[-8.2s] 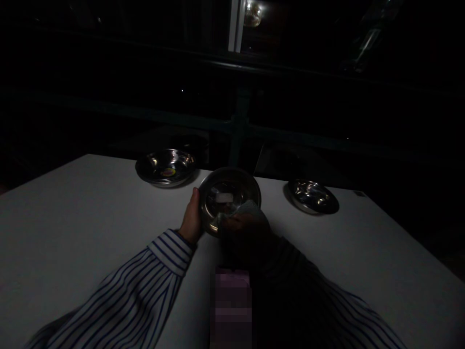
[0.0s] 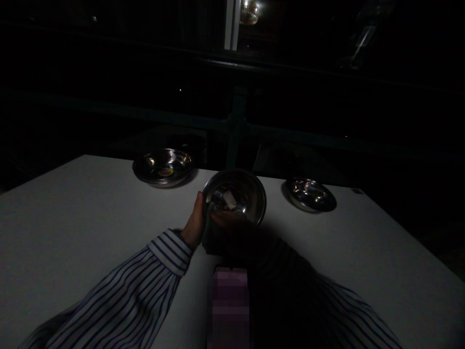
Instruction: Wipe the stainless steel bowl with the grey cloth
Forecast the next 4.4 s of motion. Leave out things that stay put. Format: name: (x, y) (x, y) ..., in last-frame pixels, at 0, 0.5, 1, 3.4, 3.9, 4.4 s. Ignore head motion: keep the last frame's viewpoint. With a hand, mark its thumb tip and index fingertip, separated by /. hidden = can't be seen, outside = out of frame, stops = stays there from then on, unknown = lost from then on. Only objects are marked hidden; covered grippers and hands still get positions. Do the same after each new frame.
grey cloth: (213, 231) (232, 222) (239, 214) (208, 236) hidden hidden
left hand: (203, 190)/(226, 191) (201, 189)/(220, 191) (198, 188)/(216, 189) (197, 188)/(221, 189) unknown
right hand: (212, 230)/(206, 219) (227, 236)/(223, 231) (229, 237)/(222, 232) (212, 233)/(203, 219) unknown

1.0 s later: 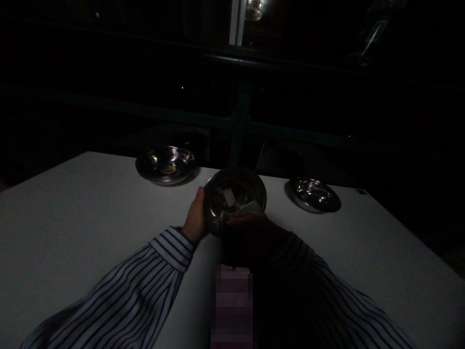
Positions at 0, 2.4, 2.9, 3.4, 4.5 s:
grey cloth: (241, 212) (211, 234) hidden hidden (213, 213)
right hand: (231, 236)/(225, 230) (215, 231)/(205, 217) unknown

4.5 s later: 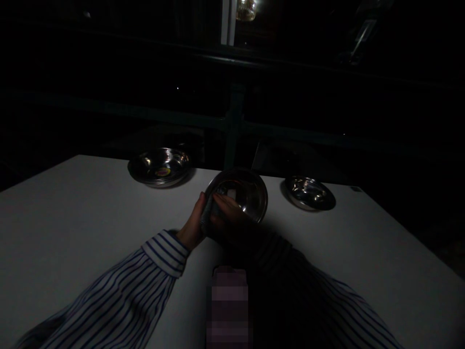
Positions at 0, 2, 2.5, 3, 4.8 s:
stainless steel bowl with white sticker: (235, 200) hidden (223, 201) stops
grey cloth: (209, 215) (224, 221) (226, 219) (211, 234) (232, 217)
right hand: (210, 218)/(208, 195) (220, 237)/(217, 229) (216, 235)/(214, 229) (208, 235)/(205, 213) (216, 237)/(223, 220)

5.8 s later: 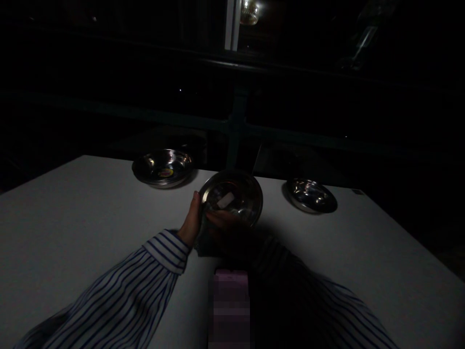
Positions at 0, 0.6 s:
grey cloth: (208, 236) (249, 211)
right hand: (209, 231)/(203, 218) (236, 233)/(236, 229)

